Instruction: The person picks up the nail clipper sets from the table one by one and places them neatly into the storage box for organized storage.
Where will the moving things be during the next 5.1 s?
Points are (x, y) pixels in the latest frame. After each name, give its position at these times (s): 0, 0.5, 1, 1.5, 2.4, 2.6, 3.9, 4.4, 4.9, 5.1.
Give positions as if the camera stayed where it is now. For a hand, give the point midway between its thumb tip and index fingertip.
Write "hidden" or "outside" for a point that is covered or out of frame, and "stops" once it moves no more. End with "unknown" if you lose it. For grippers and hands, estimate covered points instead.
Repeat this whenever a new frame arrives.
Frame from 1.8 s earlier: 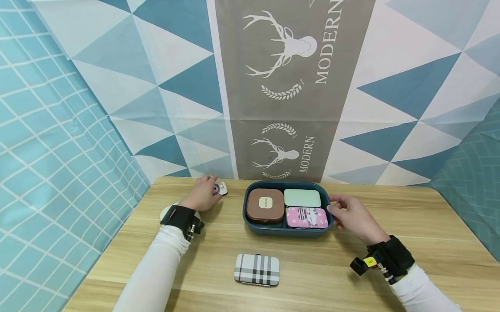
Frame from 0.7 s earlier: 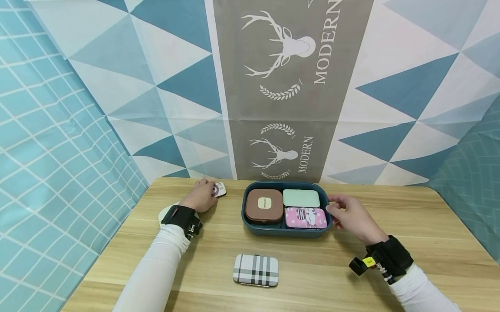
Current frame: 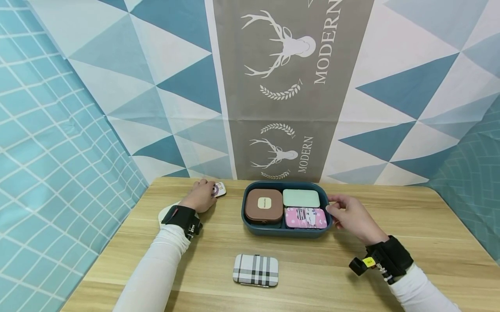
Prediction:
white cartoon-print nail clipper case: (215, 189) (215, 189) (215, 189) (216, 186) (223, 182) (226, 181) (242, 180) (251, 181) (259, 183) (262, 184)
left hand: (210, 190) (210, 191) (209, 191) (211, 188) (219, 186) (220, 185) (237, 182) (247, 183) (254, 186) (257, 187)

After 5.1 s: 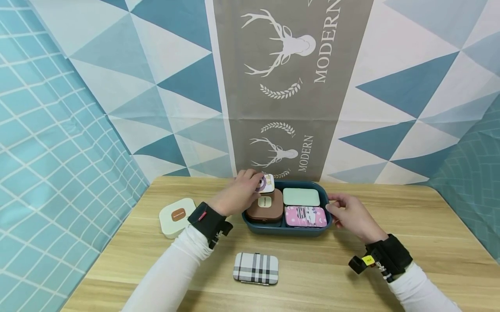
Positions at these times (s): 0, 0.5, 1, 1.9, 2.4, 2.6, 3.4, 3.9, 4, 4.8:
white cartoon-print nail clipper case: (263, 183) (267, 185) (270, 187) (272, 190) stops
left hand: (257, 186) (262, 187) (265, 189) (268, 192) stops

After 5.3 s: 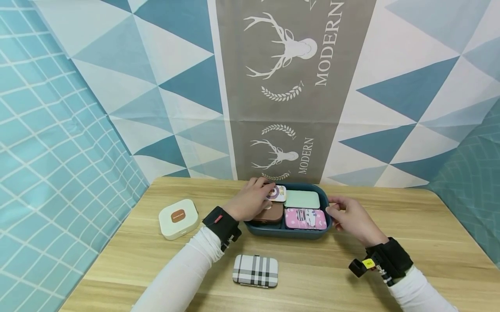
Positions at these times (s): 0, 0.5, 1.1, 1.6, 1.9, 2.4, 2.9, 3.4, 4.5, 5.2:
left hand: (270, 194) (269, 193) (262, 190) (251, 188) (248, 194) (246, 207) (252, 227) (257, 241) (261, 269) (257, 274)

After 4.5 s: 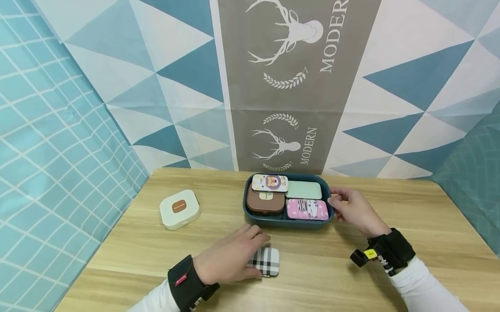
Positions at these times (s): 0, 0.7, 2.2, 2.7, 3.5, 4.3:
black and white plaid nail clipper case: (259, 262) (258, 261) (259, 261) (260, 257) (258, 250) (258, 240)
left hand: (263, 261) (259, 265) (259, 264) (258, 260) (257, 253) (256, 245)

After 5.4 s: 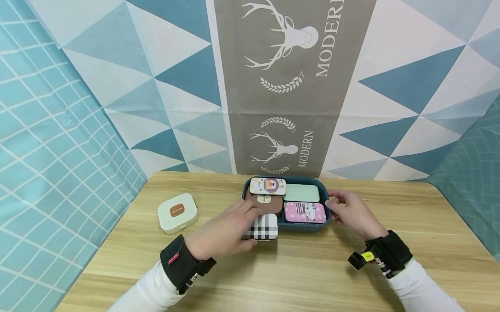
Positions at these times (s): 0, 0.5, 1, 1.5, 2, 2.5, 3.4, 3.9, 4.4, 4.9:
black and white plaid nail clipper case: (259, 227) (261, 221) (264, 216) (265, 212) (267, 208) stops
left hand: (257, 229) (259, 222) (261, 218) (263, 214) (265, 210) stops

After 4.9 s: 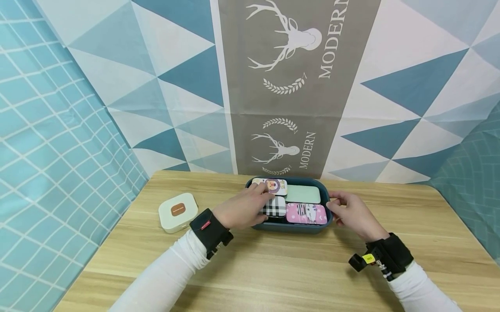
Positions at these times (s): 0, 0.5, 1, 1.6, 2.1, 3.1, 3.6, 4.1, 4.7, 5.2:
left hand: (267, 208) (266, 208) (265, 208) (265, 208) (263, 208) (258, 200) (246, 195) (231, 188) (204, 191) (187, 199)

